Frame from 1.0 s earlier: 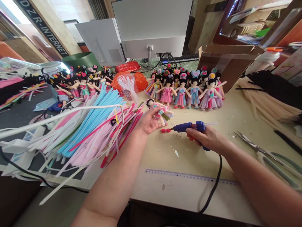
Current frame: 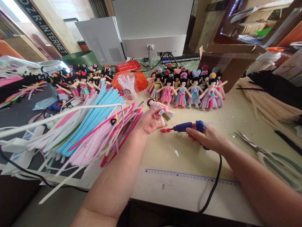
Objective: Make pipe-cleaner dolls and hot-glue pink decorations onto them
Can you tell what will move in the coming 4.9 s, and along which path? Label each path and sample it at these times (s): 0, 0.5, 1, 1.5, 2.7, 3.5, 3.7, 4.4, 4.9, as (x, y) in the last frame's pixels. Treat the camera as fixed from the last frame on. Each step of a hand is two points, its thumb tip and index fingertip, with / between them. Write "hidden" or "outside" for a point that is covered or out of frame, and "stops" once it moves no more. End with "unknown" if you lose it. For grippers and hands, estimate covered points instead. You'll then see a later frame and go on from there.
pipe-cleaner doll in pink dress: (159, 109) (160, 109) (159, 109) (160, 112) (164, 118) (165, 119) (166, 118) (165, 118) (156, 108)
blue hot glue gun: (193, 127) (192, 127) (192, 127) (194, 124) (191, 122) (190, 122) (190, 122) (209, 112) (203, 117)
left hand: (161, 107)/(165, 107) (161, 106)/(165, 107) (160, 104)/(163, 108) (160, 105)/(167, 109) (166, 112)/(171, 118) (170, 117)/(172, 121) (171, 117)/(172, 121) (168, 117)/(171, 120) (156, 102)/(162, 105)
right hand: (185, 129)/(194, 139) (186, 129)/(193, 139) (185, 130)/(193, 139) (187, 127)/(192, 135) (187, 125)/(186, 131) (186, 125)/(184, 128) (186, 126)/(184, 129) (202, 115)/(204, 121) (211, 127)/(213, 122)

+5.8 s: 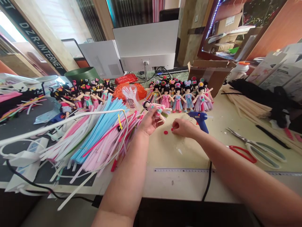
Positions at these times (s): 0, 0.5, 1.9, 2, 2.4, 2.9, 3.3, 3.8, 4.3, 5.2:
pipe-cleaner doll in pink dress: (156, 110) (157, 110) (168, 111) (169, 111) (172, 112) (173, 114) (174, 114) (173, 114) (170, 112) (170, 112)
small round pink decoration: (173, 130) (173, 130) (188, 119) stops
left hand: (157, 105)/(161, 108) (158, 106)/(162, 109) (177, 111)/(171, 114) (178, 112)/(173, 114) (182, 115)/(176, 117) (182, 117)/(176, 117) (183, 118)/(178, 116) (181, 117)/(175, 117) (179, 115)/(175, 117) (178, 114)/(173, 115)
right hand: (174, 132)/(173, 129) (174, 131)/(174, 130) (188, 122)/(189, 121) (188, 122)/(189, 121) (188, 122)/(189, 121) stops

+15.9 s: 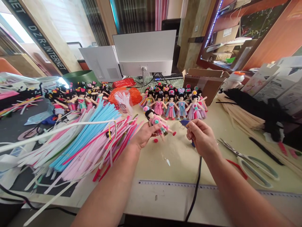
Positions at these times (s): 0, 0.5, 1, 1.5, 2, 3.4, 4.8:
pipe-cleaner doll in pink dress: (157, 122) (166, 131) (157, 122) (157, 122) (151, 118) (144, 117) (144, 118)
small round pink decoration: (174, 133) (180, 151) (173, 136) (174, 134) (169, 126) (158, 118) (158, 117)
left hand: (164, 125)/(162, 125) (173, 138)/(173, 135) (163, 126)/(162, 126) (164, 125)/(161, 127) (158, 120)/(156, 123) (149, 115)/(148, 120) (149, 114)/(149, 119)
right hand: (188, 122)/(188, 128) (175, 132)/(175, 133) (179, 127)/(178, 132) (172, 135)/(174, 136) (184, 128)/(185, 131) (175, 129)/(176, 136) (174, 131)/(176, 139)

